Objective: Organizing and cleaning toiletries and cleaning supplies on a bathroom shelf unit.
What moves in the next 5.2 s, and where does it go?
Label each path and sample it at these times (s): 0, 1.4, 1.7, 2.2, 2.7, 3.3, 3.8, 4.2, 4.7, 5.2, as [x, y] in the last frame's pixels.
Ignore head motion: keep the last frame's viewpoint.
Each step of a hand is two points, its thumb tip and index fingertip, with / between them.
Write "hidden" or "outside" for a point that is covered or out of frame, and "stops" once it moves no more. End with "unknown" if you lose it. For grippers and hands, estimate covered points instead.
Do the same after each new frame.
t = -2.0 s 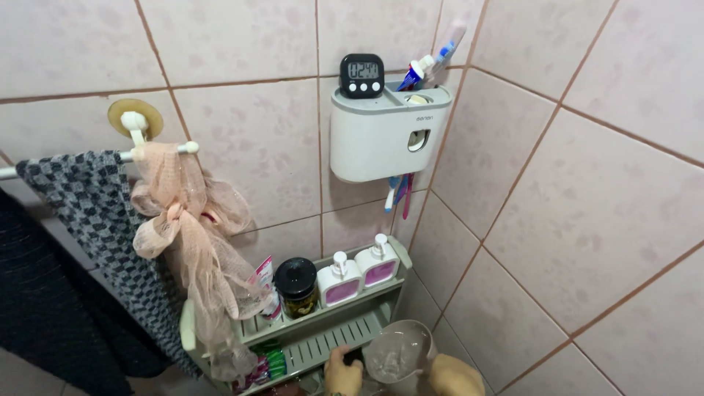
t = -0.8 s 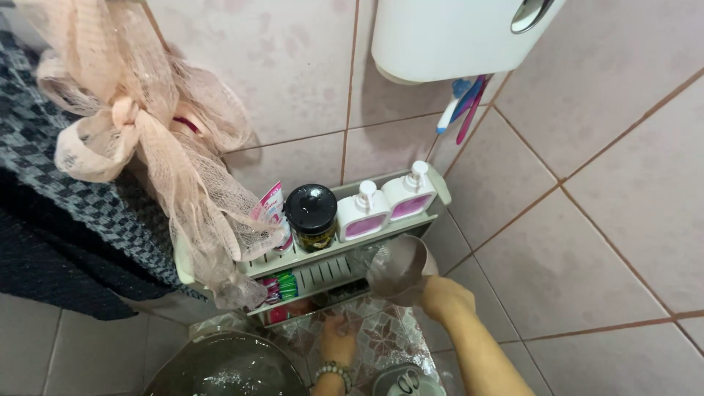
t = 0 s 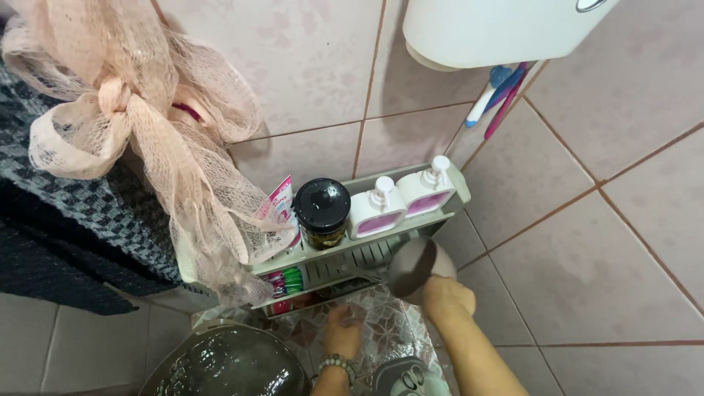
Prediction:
pink plastic water dipper: [420, 270] [285, 333] stops
white soap dish with soap: hidden [415, 386] [415, 386] [402, 368] [394, 364] [389, 303] [343, 242] [346, 238] [376, 231] [370, 234]
left hand: [357, 320]/[344, 308] [311, 350]/[302, 334] [368, 351]/[361, 337] [384, 361]/[378, 349] [381, 363]/[380, 350] [369, 308]/[364, 295] [331, 248]/[324, 245] [335, 248]/[329, 245] [362, 253]/[359, 236] [358, 247]/[357, 242]
right hand: [436, 291]/[434, 289] [325, 362]/[323, 342] [383, 362]/[394, 345] [408, 373]/[421, 372] [402, 364]/[416, 367] [405, 307]/[411, 300] [362, 235]/[363, 226] [364, 234]/[363, 225] [404, 258]/[404, 245] [386, 243]/[389, 231]

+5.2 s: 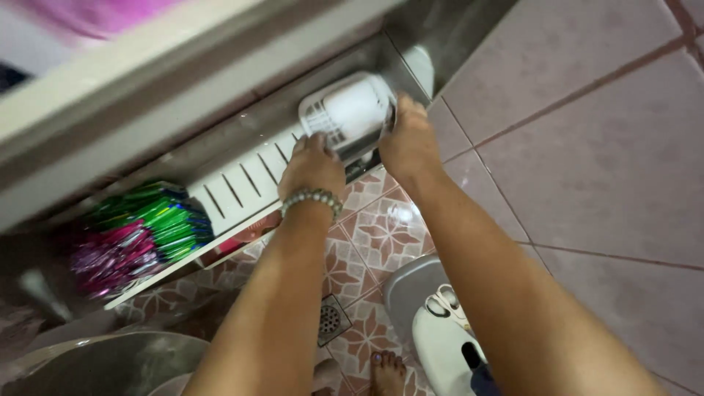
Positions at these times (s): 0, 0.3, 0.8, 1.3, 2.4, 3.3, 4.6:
white soap dish with soap: [348, 112] [273, 158] [248, 169] stops
white-handled scissors: [447, 306] [445, 303] [443, 299] [441, 296] [423, 114] [399, 114] [399, 114]
left hand: [327, 151]/[324, 138] [265, 195]/[258, 181] [286, 230]/[261, 187] [423, 312]/[420, 278] [415, 231]/[404, 177] [358, 244]/[340, 207] [315, 181]/[315, 179]
right hand: [394, 128]/[396, 93] [323, 169]/[324, 144] [352, 194]/[352, 151] [448, 314]/[460, 296] [427, 131]/[426, 114] [436, 164]/[436, 145] [334, 172]/[338, 167]

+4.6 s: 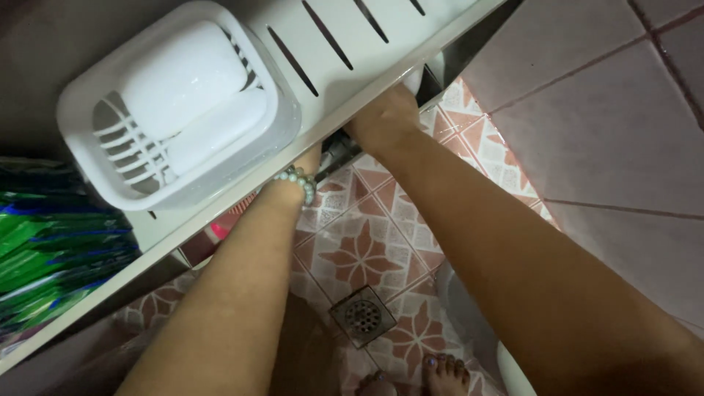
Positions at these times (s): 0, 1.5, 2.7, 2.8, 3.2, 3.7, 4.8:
dark bottle with cream pump: hidden [498, 202] [461, 175] stops
dark bottle with black pump: hidden [546, 217] [527, 175] stops
white bottle with blue cap: hidden [422, 59] [456, 73] [495, 94] [541, 150] [526, 157] [479, 125]
left hand: [315, 130]/[315, 127] [533, 220]/[531, 200] [397, 152]/[381, 112] [431, 154]/[419, 109] [535, 187]/[537, 140] [455, 193]/[452, 152] [157, 178]/[161, 176]
right hand: [344, 112]/[350, 104] [569, 237]/[595, 212] [453, 97]/[484, 42] [501, 122]/[539, 73] [548, 159]/[572, 132] [532, 164]/[559, 124] [245, 187]/[234, 156]

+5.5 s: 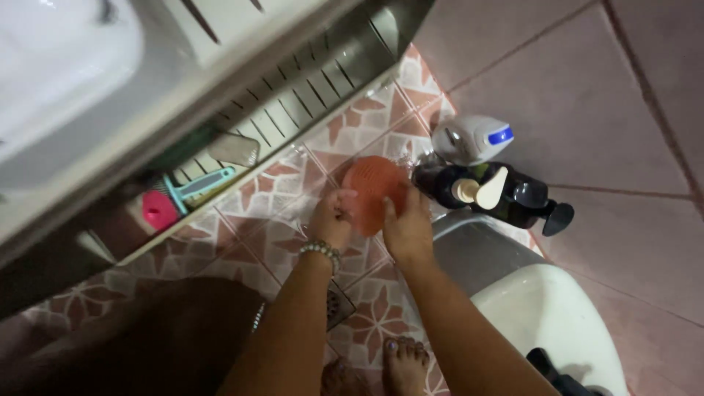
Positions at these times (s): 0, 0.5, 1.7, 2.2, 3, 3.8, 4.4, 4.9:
round orange scrubber pad: [374, 195] [381, 210] [397, 229] stops
green-handled foot file: hidden hidden hidden [307, 203] [383, 200] [377, 183] stops
teal foot rasp: [200, 185] [200, 185] hidden [319, 240] hidden hidden [407, 247] [407, 247]
round pink scalp brush: [160, 209] [160, 209] hidden hidden [389, 249] [373, 237] stops
gray pumice stone: [233, 150] [233, 150] [233, 150] [233, 150] [233, 150] [264, 170] [327, 222] [336, 234]
left hand: [346, 217]/[354, 196] [252, 193]/[250, 176] [165, 211]/[145, 191] [277, 187]/[277, 162] [361, 229]/[373, 199] [262, 190]/[246, 164] [328, 231]/[312, 209] [277, 204]/[275, 183]
right hand: [388, 200]/[406, 180] [328, 211]/[331, 179] [158, 196]/[183, 168] [356, 205]/[356, 181] [386, 257]/[392, 232] [317, 199]/[291, 154] [370, 242]/[378, 204] [338, 249]/[337, 209]

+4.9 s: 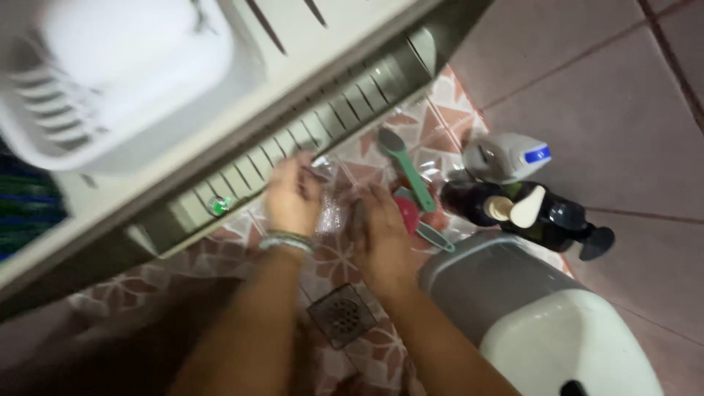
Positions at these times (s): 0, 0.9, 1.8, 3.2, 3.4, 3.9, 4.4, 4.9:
small shiny green item: [219, 205] hidden [300, 178] [406, 228] stops
thin yellow stick: hidden hidden [325, 160] [283, 162] [279, 147] [273, 125] [449, 228] [505, 241]
left hand: [306, 182]/[305, 161] [221, 189]/[219, 192] [304, 188]/[300, 188] [240, 190]/[244, 181] [248, 188]/[248, 174] [254, 185]/[259, 160] [408, 280]/[422, 249] outside/[417, 337]
right hand: [365, 230]/[367, 189] [254, 207]/[262, 171] [379, 236]/[383, 214] [317, 198]/[313, 142] [316, 205]/[313, 150] [319, 212]/[329, 157] [435, 297]/[464, 271] outside/[562, 374]

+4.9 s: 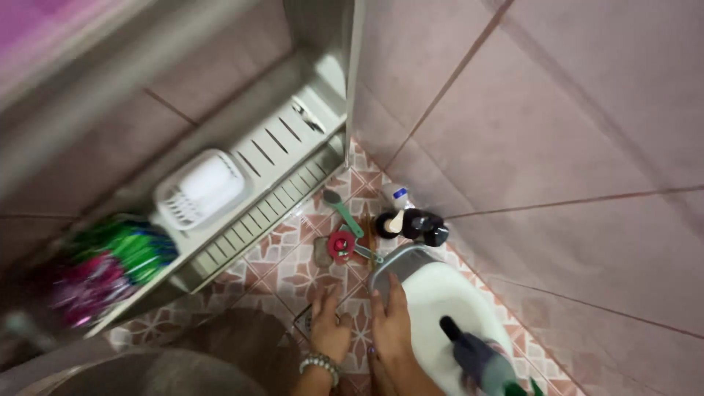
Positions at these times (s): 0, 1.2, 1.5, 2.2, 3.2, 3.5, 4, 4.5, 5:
spray bottle with green trigger: [486, 365] [444, 337] [456, 344] [505, 378] [417, 314] [360, 286] [338, 287] [331, 280] [312, 284]
pink scrub brush with gray handle: hidden [520, 380] [526, 393] [477, 352] [318, 319] [273, 297] [221, 296] [208, 292] [206, 299]
left hand: [345, 317]/[336, 286] outside/[496, 359] outside/[528, 370] [485, 372]/[464, 335] [339, 315]/[281, 317] [297, 297]/[234, 303] [236, 295]/[177, 306] [215, 290]/[166, 306] [209, 289]/[174, 316]
right hand: [377, 294]/[392, 274] outside/[532, 391] outside/[544, 378] outside/[553, 374] [402, 327]/[404, 305] [305, 305]/[310, 274] [240, 279]/[251, 250] [225, 271]/[230, 244] [201, 262]/[213, 244]

